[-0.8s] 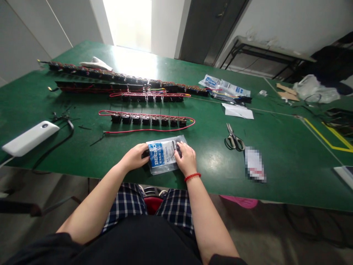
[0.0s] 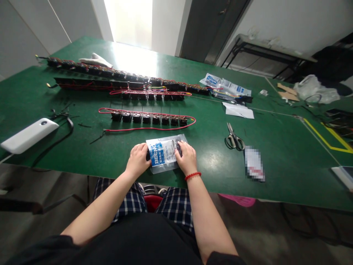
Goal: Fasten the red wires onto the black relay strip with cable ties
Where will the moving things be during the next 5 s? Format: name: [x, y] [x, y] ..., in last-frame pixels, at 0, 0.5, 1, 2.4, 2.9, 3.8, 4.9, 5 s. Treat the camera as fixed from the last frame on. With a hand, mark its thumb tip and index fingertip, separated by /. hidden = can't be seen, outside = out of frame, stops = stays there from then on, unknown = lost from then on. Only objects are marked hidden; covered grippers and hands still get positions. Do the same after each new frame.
clear plastic bag with blue label: [167, 153] [167, 153] [170, 154] [184, 154] [184, 155] hidden [191, 157] [191, 156]
left hand: [150, 157]/[151, 146] [145, 154]/[148, 153] [145, 152]/[143, 151] [156, 154]/[156, 146] [145, 153]/[147, 151] [149, 157]/[142, 142] [147, 152]/[149, 149] [148, 152]/[149, 150]
right hand: [176, 150]/[178, 143] [176, 150]/[177, 143] [179, 152]/[180, 144] [159, 158]/[167, 143] [159, 158]/[166, 144] unknown

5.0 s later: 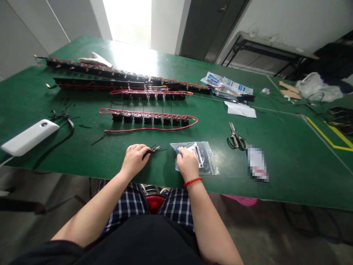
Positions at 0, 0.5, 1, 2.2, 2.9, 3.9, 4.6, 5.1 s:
clear plastic bag with blue label: [195, 158] [212, 148] [205, 154] [212, 121] stops
short black relay strip with red wires: [151, 119] [151, 119] [151, 119] [151, 119] [151, 119] [151, 119] [155, 121] [163, 135]
left hand: [149, 153]/[151, 150] [150, 153]/[150, 151] [152, 154]/[151, 151] [152, 155]/[152, 147] [146, 164]/[148, 147] [101, 132]/[102, 129] [140, 125]/[134, 113] [145, 137]/[141, 126]
right hand: [180, 154]/[177, 148] [228, 140]/[222, 139] [207, 153]/[202, 147] [203, 132]/[211, 125] [149, 163]/[151, 143] [150, 161]/[154, 146] [148, 160]/[149, 148] [149, 159]/[148, 149]

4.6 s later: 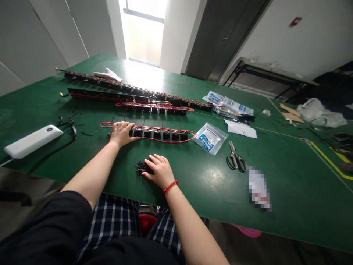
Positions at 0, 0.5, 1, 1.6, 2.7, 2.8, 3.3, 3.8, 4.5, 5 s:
bunch of black cable ties: [144, 168] [143, 167] [149, 174] [152, 177] [153, 175] [152, 175] [160, 178] stops
short black relay strip with red wires: [154, 133] [160, 149] [175, 161] [179, 165] stops
left hand: [139, 136]/[134, 124] [142, 149]/[139, 138] [154, 160]/[155, 148] [146, 162]/[150, 156] [146, 172]/[147, 172] [146, 172]/[147, 172] [141, 165]/[143, 164] [140, 164]/[141, 163] [147, 169]/[148, 169] [157, 181]/[158, 180]
right hand: [143, 173]/[145, 160] [144, 171]/[144, 161] [151, 179]/[149, 170] [156, 182]/[153, 172] [159, 175]/[157, 168] [159, 175]/[157, 169] [160, 175]/[158, 169] [160, 175]/[157, 170] [164, 174]/[162, 169] [156, 185]/[157, 178]

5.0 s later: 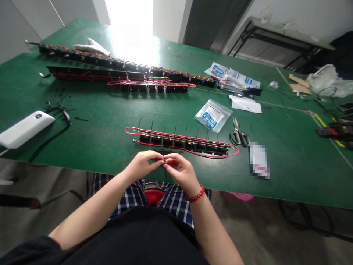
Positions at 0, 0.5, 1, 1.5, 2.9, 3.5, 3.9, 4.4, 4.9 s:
single black cable tie: [165, 166] [186, 154] stops
left hand: [163, 161]/[164, 161] [144, 133]/[145, 132] [146, 135]/[146, 130] stops
right hand: [163, 165]/[163, 158] [188, 151]/[190, 148] [189, 149]/[191, 147] [188, 149]/[191, 147] [189, 149]/[190, 148] [190, 148]/[192, 148] [191, 148]/[192, 148] [190, 148]/[191, 148] [188, 149]/[191, 148]

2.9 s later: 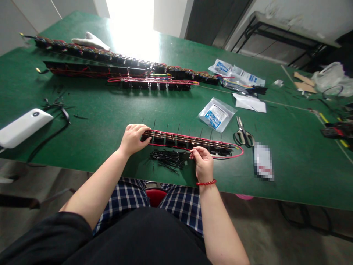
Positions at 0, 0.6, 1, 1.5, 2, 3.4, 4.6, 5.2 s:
single black cable tie: [189, 154] [189, 154] [189, 154] [189, 153] [189, 154] [161, 121] [158, 122] [155, 124]
right hand: [193, 149]/[194, 148] [194, 149]/[196, 149] [195, 149]/[196, 148] [194, 149]/[195, 149] [192, 150]/[195, 149] [160, 119]/[163, 116] [158, 119]/[159, 117] [156, 123]/[156, 120]

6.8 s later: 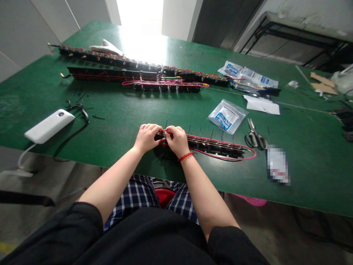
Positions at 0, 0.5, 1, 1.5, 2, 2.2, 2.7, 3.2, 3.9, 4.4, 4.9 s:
left hand: [164, 138]/[162, 131] [163, 139]/[163, 132] [163, 137]/[164, 136] [165, 138]/[165, 138] [167, 140]/[165, 139] stops

